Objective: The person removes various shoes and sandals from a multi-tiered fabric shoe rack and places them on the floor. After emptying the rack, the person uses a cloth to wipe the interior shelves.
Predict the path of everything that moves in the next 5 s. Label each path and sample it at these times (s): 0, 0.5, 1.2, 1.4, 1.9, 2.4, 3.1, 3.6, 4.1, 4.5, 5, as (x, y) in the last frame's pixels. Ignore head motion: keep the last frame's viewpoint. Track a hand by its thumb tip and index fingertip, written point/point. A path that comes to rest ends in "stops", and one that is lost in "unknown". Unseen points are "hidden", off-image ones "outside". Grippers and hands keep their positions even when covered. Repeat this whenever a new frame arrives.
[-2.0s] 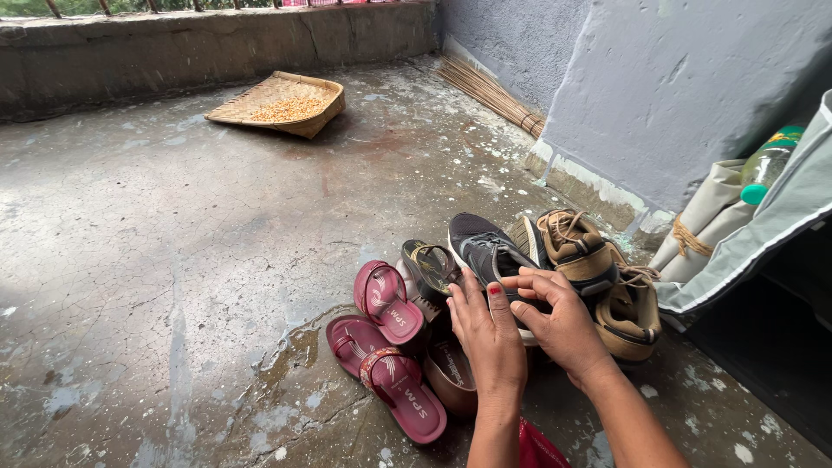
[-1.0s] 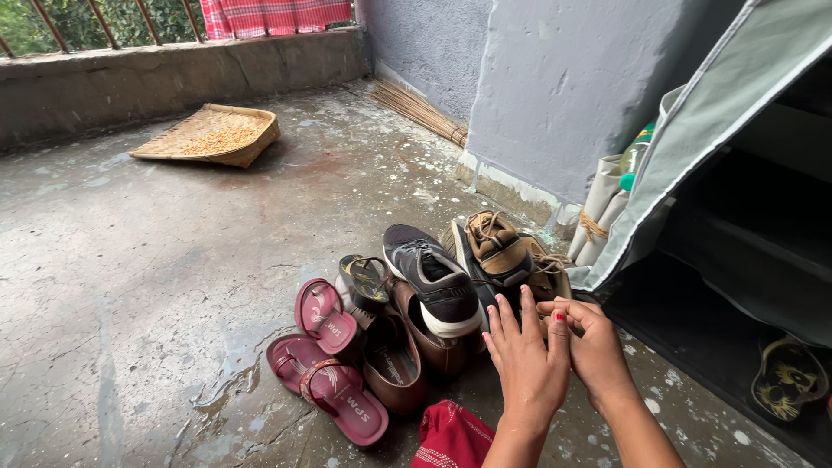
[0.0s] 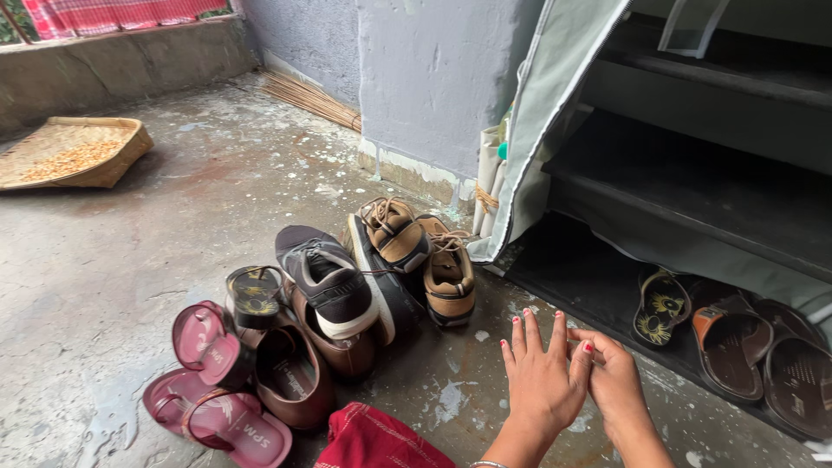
black sandal with yellow floral print: (660, 307) (660, 307) (660, 307) (668, 301) (669, 300) (665, 299) (610, 311) (578, 309) (479, 275) (361, 271) (240, 280)
left hand: (587, 346)/(555, 313) (604, 352)/(571, 318) (610, 356)/(573, 319) (610, 359)/(574, 321) (611, 361)/(576, 323) (613, 365)/(578, 329) (610, 362)/(575, 327) (589, 350)/(553, 313) (448, 294)/(415, 262) (317, 298)/(295, 273) (230, 317)/(239, 297)
right hand: (576, 346)/(567, 333) (600, 353)/(593, 333) (616, 343)/(638, 326) (620, 332)/(654, 312) (618, 328)/(647, 318) (628, 330)/(644, 319) (628, 321)/(620, 322) (618, 332)/(605, 329) (531, 306)/(504, 291) (400, 299)/(376, 290) (258, 284)/(260, 269)

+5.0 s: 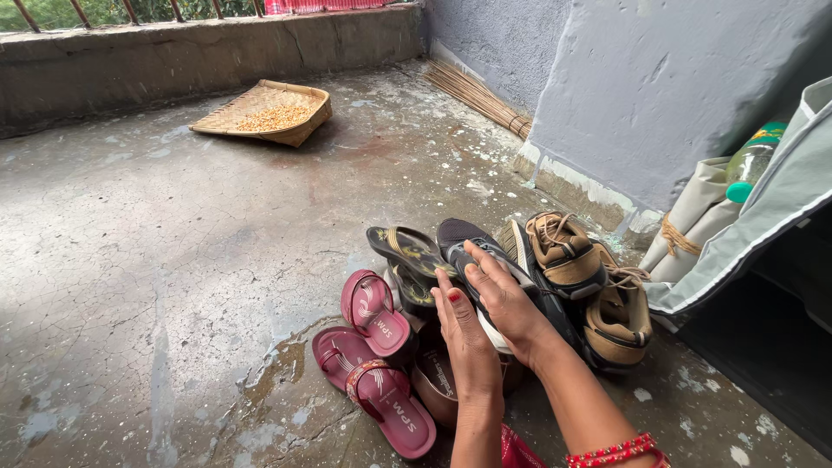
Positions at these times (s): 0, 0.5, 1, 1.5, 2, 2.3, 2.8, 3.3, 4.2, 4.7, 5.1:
dark brown sandal with orange strap: outside outside outside outside outside outside outside outside outside outside (709, 335)
left hand: (454, 293)/(441, 273) (501, 293)/(474, 274) (585, 320)/(540, 284) (688, 356)/(634, 313) (794, 426)/(730, 366) outside/(798, 406) outside outside outside outside (792, 428)/(714, 354)
right hand: (474, 266)/(465, 251) (509, 298)/(495, 288) (581, 320)/(571, 303) (675, 355)/(658, 339) (764, 416)/(742, 395) (817, 466)/(802, 435) outside outside outside outside (797, 433)/(767, 390)

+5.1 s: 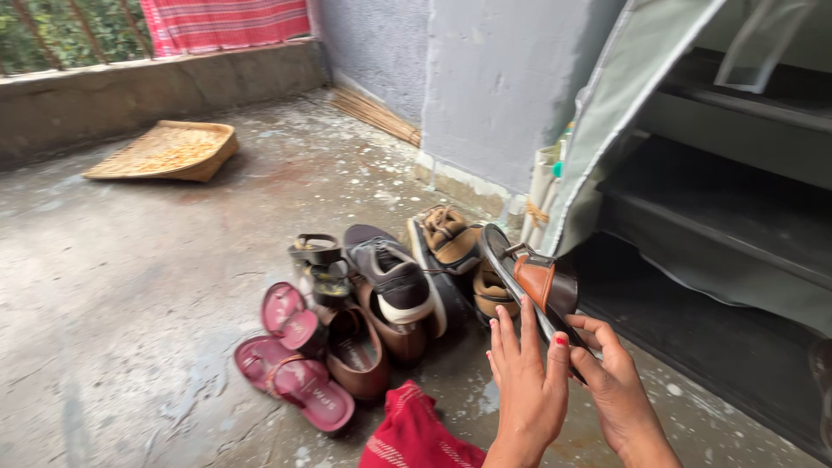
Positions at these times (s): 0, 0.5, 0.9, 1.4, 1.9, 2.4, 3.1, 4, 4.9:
dark brown sandal with orange strap: (530, 289) (362, 296) (245, 347) (217, 436) stops
dark brown leather sandal: (823, 383) (823, 383) (823, 383) (823, 383) (823, 383) (823, 383) (823, 383) outside outside
left hand: (562, 340)/(521, 300) (386, 309)/(324, 294) (330, 324)/(258, 316) (349, 325)/(286, 316) (367, 328)/(316, 315) (490, 331)/(445, 298) (692, 410)/(654, 360) (824, 448)/(792, 411) (796, 441)/(766, 404)
right hand: (572, 345)/(569, 321) (393, 378)/(405, 319) (297, 422)/(294, 360) (301, 389)/(299, 374) (367, 342)/(376, 329) (491, 334)/(488, 331) (669, 407)/(670, 393) (816, 453)/outside (797, 428)/outside

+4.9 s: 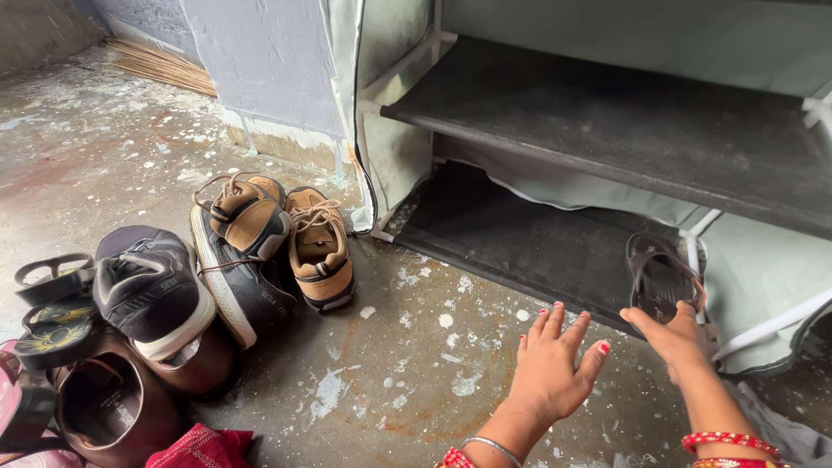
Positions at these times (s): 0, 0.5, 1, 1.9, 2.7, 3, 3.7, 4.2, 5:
dark brown leather sandal: (666, 286) (624, 274) (486, 283) (86, 328) (13, 462) stops
grey wiping cloth: (788, 430) (788, 430) (788, 430) (788, 430) (788, 430) (788, 430) (788, 430) (788, 430) (774, 463)
left hand: (604, 350)/(582, 314) (544, 349)/(523, 308) (406, 309)/(390, 268) outside (153, 354)/(112, 322) (233, 347)/(195, 306) (398, 375)/(374, 322) (678, 432)/(628, 353) outside/(768, 419)
right hand: (623, 318)/(683, 301) (612, 295)/(656, 284) (515, 330)/(529, 296) outside/(30, 371) (180, 367)/(181, 348) (265, 371)/(263, 338) (412, 359)/(399, 327) (655, 408)/(629, 359) outside/(729, 467)

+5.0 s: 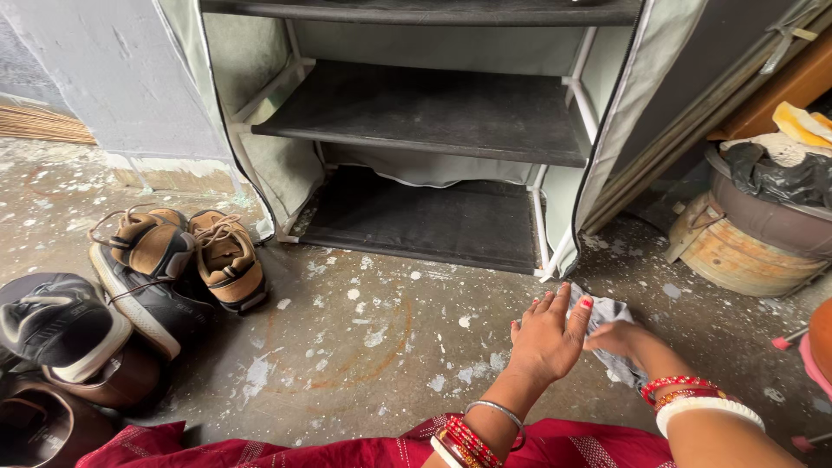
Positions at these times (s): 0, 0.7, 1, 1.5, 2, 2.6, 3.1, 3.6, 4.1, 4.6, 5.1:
grey wiping cloth: (608, 331) (599, 339) (525, 283) (481, 281) (482, 249) (478, 259) (532, 247) (528, 214) (489, 128) outside (555, 16)
left hand: (588, 303)/(562, 284) (536, 305)/(515, 290) (557, 341)/(507, 290) (455, 271)/(475, 273) (483, 274)/(455, 220) (460, 264)/(464, 230) (544, 214)/(518, 192) (515, 161)/(535, 177) (465, 100)/(474, 114) (403, 0)/outside (401, 23)/outside
right hand: (583, 348)/(585, 345) (579, 304)/(581, 304) (547, 252)/(543, 249) (543, 242)/(540, 237) (508, 239)/(499, 246) (508, 246)/(521, 230) (555, 218)/(529, 223) (581, 195)/(533, 188) (505, 155)/(502, 123) outside (544, 34)/(568, 39)

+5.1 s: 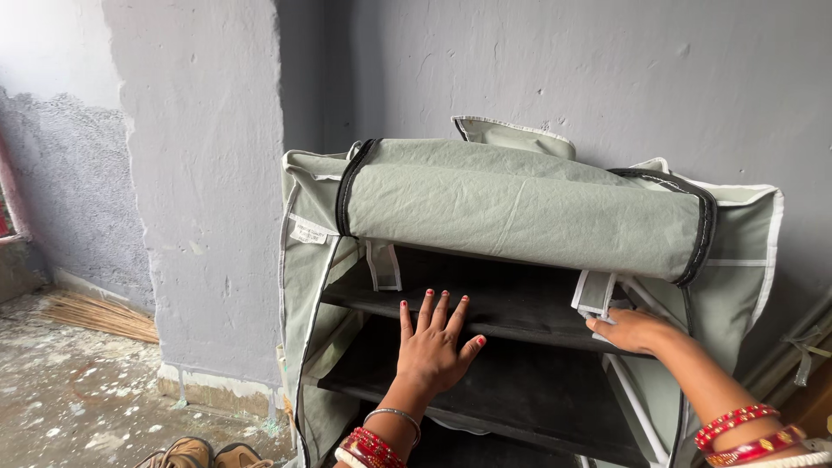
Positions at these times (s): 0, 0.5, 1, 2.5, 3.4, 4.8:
grey wiping cloth: (602, 325) (489, 315) (600, 310) (501, 287) (554, 301) hidden
left hand: (484, 338)/(462, 296) (490, 359)/(463, 295) (489, 372)/(459, 294) (440, 330)/(411, 283) (432, 357)/(412, 279) (386, 340)/(340, 294)
right hand: (589, 324)/(608, 324) (509, 326)/(487, 312) (605, 311)/(601, 309) (496, 295)/(488, 276) (542, 285)/(545, 288) (392, 297)/(382, 296)

